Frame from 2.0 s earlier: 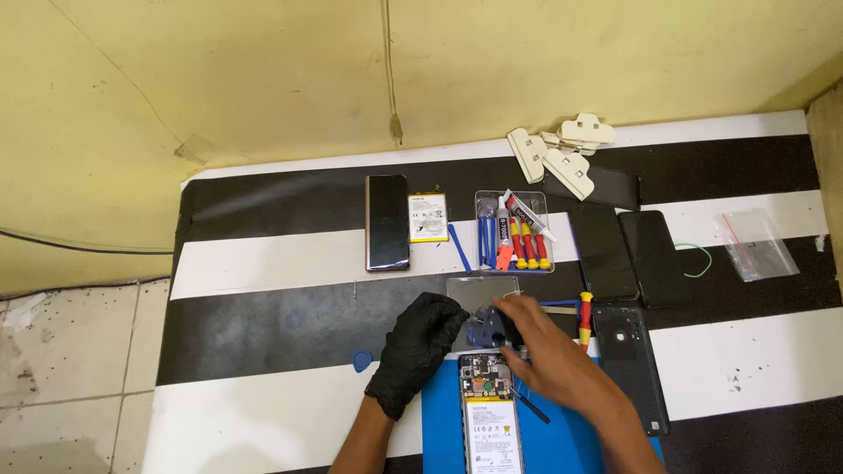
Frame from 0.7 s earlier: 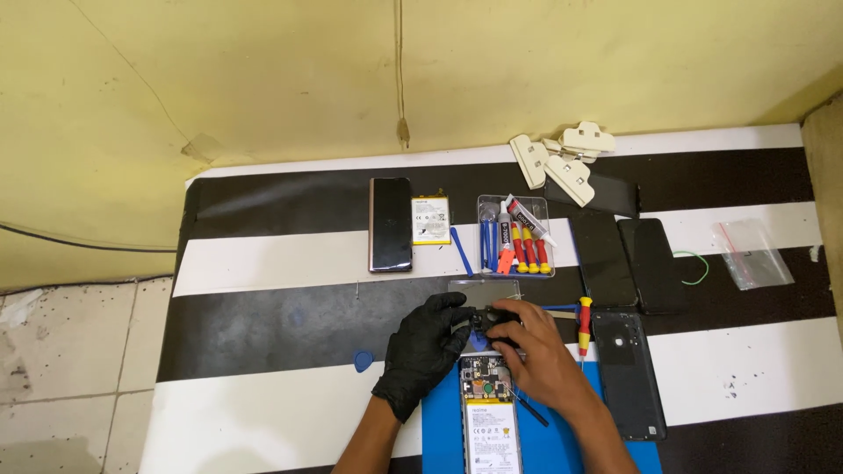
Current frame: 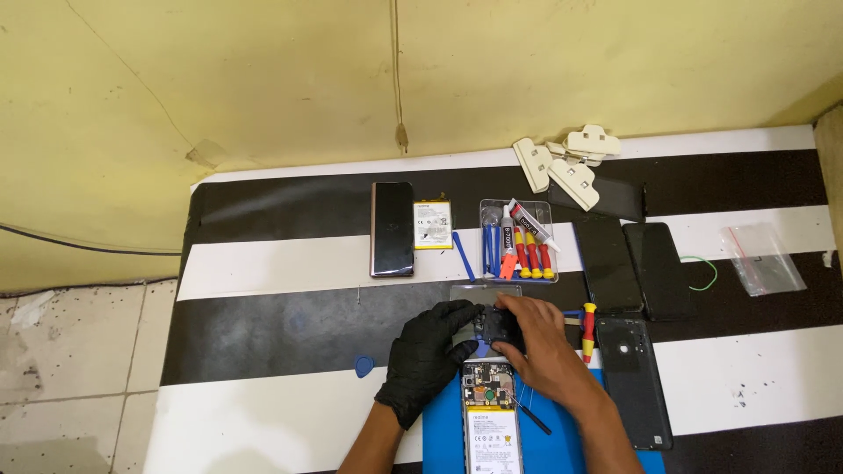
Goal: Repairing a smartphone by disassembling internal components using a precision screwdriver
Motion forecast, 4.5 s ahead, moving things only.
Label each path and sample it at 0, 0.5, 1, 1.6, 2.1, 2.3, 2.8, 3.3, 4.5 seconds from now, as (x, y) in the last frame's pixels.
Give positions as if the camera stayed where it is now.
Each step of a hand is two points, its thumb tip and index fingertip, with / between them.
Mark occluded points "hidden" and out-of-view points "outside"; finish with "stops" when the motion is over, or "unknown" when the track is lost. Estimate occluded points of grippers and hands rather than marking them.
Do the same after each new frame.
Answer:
black plastic motherboard cover: (490, 327) (487, 332) (487, 333) (486, 334) (489, 336) (489, 338) (493, 334) (495, 320) (478, 303)
black phone back cover: (634, 382) (634, 382) (634, 382) (634, 382) (634, 382) (634, 382) (634, 382) (634, 382) (658, 388)
left hand: (470, 344)/(474, 307) (480, 342)/(476, 303) (466, 339)/(475, 306) (476, 342)/(478, 306) (473, 344)/(477, 302) (479, 344)/(481, 311) (471, 331)/(483, 328) (472, 336)/(480, 321) (462, 321)/(464, 314)
right hand: (496, 348)/(498, 299) (490, 353)/(493, 310) (492, 356)/(491, 312) (492, 355)/(489, 316) (493, 358)/(492, 318) (494, 362)/(495, 317) (505, 340)/(496, 330) (502, 331)/(507, 320) (578, 330)/(598, 317)

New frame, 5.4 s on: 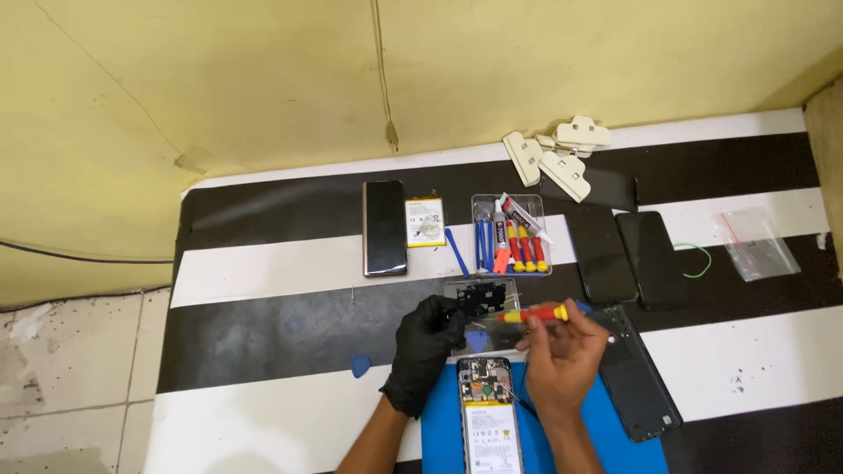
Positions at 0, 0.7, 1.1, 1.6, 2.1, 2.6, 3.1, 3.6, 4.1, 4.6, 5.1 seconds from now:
black plastic motherboard cover: (481, 299) (477, 296) (479, 297) (475, 294) (473, 293) (475, 291) (474, 290) (472, 286) (473, 293) (491, 326) (486, 323)
red and yellow precision screwdriver: (529, 315) (524, 331) (525, 332) (508, 341) (520, 325) (524, 327) (527, 327) (542, 325) (545, 313) (529, 323) (526, 318)
left hand: (462, 319)/(461, 312) (459, 317)/(459, 313) (460, 317)/(460, 317) (458, 315)/(456, 314) (458, 314)/(459, 316) (459, 315)/(463, 314) (459, 314)/(458, 295) (451, 309)/(455, 295) (448, 311)/(449, 300) (466, 332)/(478, 314) (465, 316)/(473, 294)
right hand: (533, 327)/(566, 306) (522, 334)/(525, 324) (523, 335)/(526, 327) (515, 350)/(524, 339) (518, 343)/(547, 317) (528, 335)/(523, 318) (527, 336)/(525, 317) (541, 334)/(541, 317) (542, 329)/(551, 314) (534, 316)/(512, 311) (506, 324)/(516, 306)

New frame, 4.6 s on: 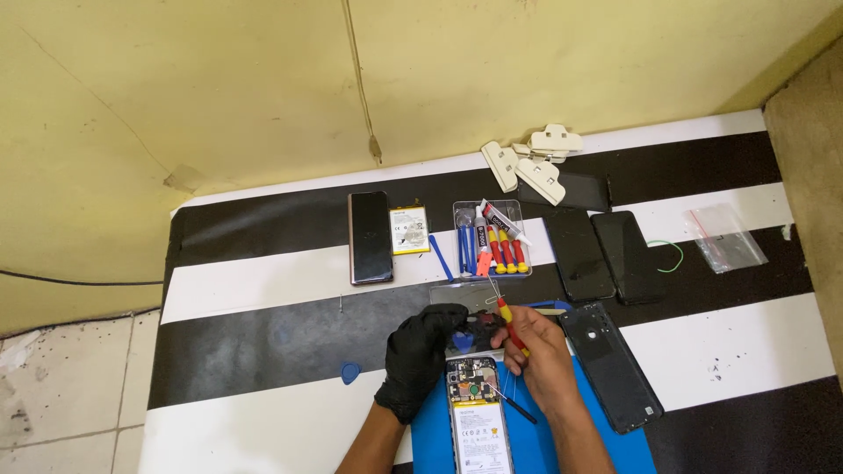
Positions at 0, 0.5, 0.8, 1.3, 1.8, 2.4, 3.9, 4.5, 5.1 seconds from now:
black plastic motherboard cover: (474, 327) (470, 324) (466, 328) (466, 326) (467, 327) (467, 326) (455, 294) stops
red and yellow precision screwdriver: (508, 320) (506, 317) (495, 320) (497, 321) (496, 321) (496, 320) (503, 321) (493, 340) (494, 340)
left hand: (450, 334)/(461, 316) (448, 317)/(456, 296) (453, 318)/(458, 310) (457, 314)/(456, 311) (452, 318)/(455, 311) (452, 316)/(455, 310) (441, 308)/(440, 293) (443, 306)/(442, 290) (448, 310)/(443, 290)
right hand: (515, 314)/(494, 311) (490, 325)/(498, 306) (479, 330)/(486, 309) (482, 332)/(488, 306) (481, 334)/(485, 307) (478, 333)/(485, 308) (496, 330)/(499, 305) (485, 344)/(480, 328) (486, 345)/(481, 330)

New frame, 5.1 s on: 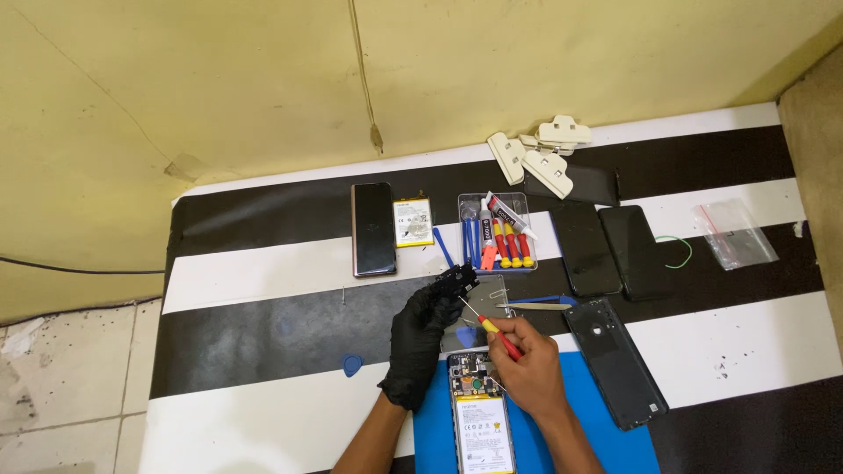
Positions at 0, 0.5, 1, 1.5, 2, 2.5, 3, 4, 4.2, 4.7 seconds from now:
red and yellow precision screwdriver: (497, 334) (496, 334) (498, 334) (500, 332) (517, 325) (505, 332) (499, 334) (503, 325) (505, 325) (496, 334)
right hand: (489, 339)/(484, 324) (489, 338)/(483, 324) (490, 340)/(484, 324) (494, 340)/(488, 320) (514, 331)/(512, 315) (499, 337)/(501, 324) (495, 342)/(497, 325) (507, 330)/(504, 317) (511, 328)/(501, 314) (503, 329)/(501, 314)

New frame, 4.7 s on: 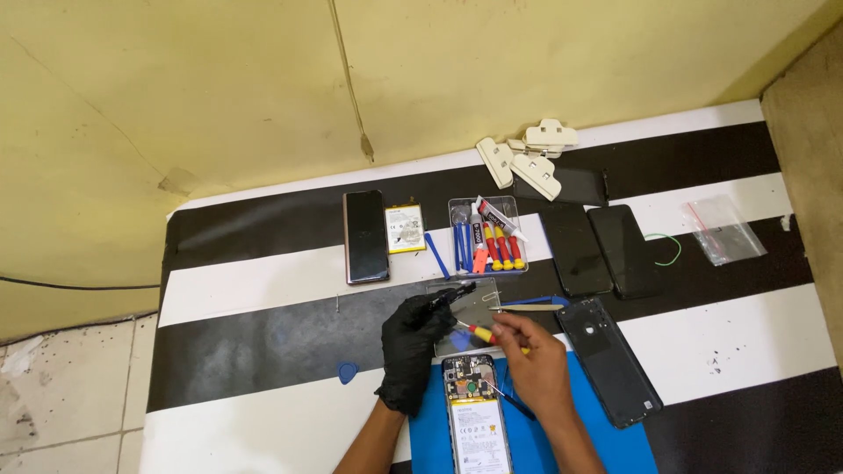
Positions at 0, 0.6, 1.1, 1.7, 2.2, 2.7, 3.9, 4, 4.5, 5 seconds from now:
black plastic motherboard cover: (453, 294) (455, 294) (460, 295) (468, 301) (470, 302) (473, 304) (469, 299) (468, 301) (466, 302) (476, 314)
red and yellow precision screwdriver: (489, 337) (531, 310) (524, 318) (532, 317) stops
left hand: (448, 318)/(441, 300) (442, 314)/(438, 298) (448, 312)/(434, 281) (459, 326)/(448, 303) (459, 324)/(451, 310) (461, 325)/(453, 317) (457, 321)/(450, 309) (456, 320)/(449, 309) (454, 316)/(446, 300) (454, 321)/(458, 306)
right hand: (496, 332)/(493, 317) (549, 318)/(551, 297) (535, 335)/(540, 310) (472, 325)/(477, 323) (471, 328)/(473, 323) (475, 332)/(476, 331) (472, 324)/(473, 319) (472, 323)/(474, 318) (495, 319)/(495, 306) (493, 321)/(489, 303)

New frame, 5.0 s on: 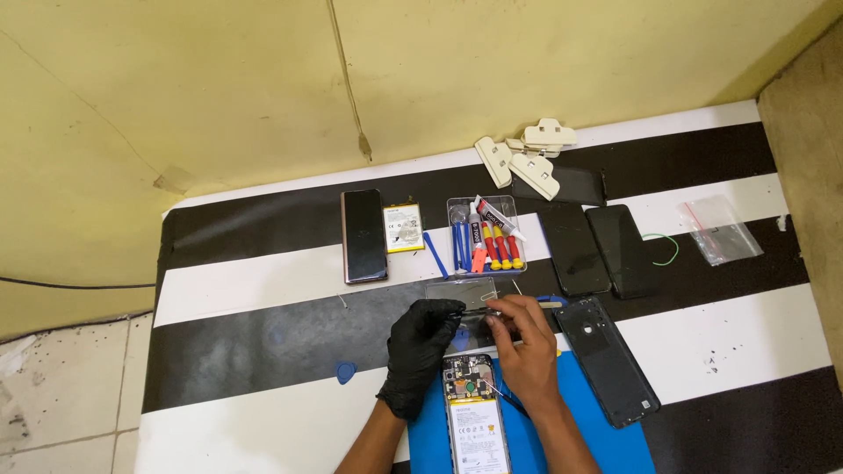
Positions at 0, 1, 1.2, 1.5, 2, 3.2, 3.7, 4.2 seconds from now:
black plastic motherboard cover: (474, 313) (466, 312) (466, 311) (465, 312) (469, 327) (441, 292) (468, 308) (473, 318)
left hand: (452, 320)/(456, 305) (445, 318)/(448, 301) (442, 320)/(447, 303) (443, 320)/(449, 303) (457, 326)/(466, 315) (429, 299)/(420, 272) (453, 322)/(437, 277) (468, 341)/(454, 286)
right hand: (491, 320)/(487, 302) (482, 324)/(477, 311) (482, 324)/(476, 312) (483, 323)/(475, 312) (485, 322)/(477, 319) (574, 329)/(572, 315) (486, 330)/(492, 280) (490, 338)/(491, 296)

